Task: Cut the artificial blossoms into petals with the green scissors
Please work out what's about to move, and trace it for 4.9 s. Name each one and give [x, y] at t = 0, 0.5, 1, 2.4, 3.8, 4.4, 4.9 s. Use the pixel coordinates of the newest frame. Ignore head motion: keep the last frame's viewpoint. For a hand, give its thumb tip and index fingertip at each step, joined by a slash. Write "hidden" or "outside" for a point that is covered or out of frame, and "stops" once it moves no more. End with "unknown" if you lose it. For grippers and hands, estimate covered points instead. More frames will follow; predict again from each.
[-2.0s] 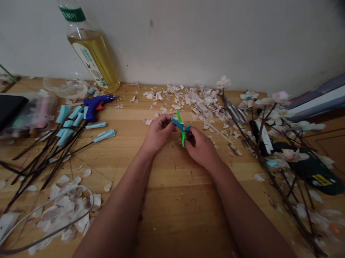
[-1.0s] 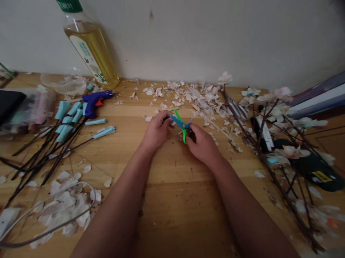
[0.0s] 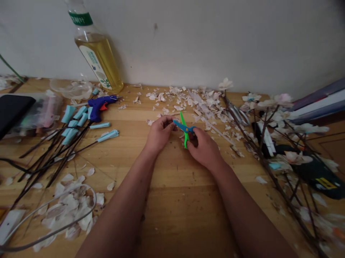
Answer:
left hand: [177, 122]/[176, 121] [177, 122]/[177, 124] [178, 123]/[178, 126] [177, 125]/[177, 129] [177, 121]/[174, 121] [182, 124]/[179, 127] [181, 126]/[179, 127]

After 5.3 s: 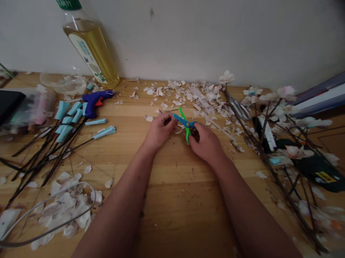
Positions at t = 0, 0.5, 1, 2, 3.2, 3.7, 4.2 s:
right hand: [190, 135]/[190, 131] [190, 136]/[190, 133] [191, 135]/[191, 131] [192, 135]/[191, 132] [190, 137]/[190, 132] [197, 134]/[195, 132] [192, 137]/[193, 135]

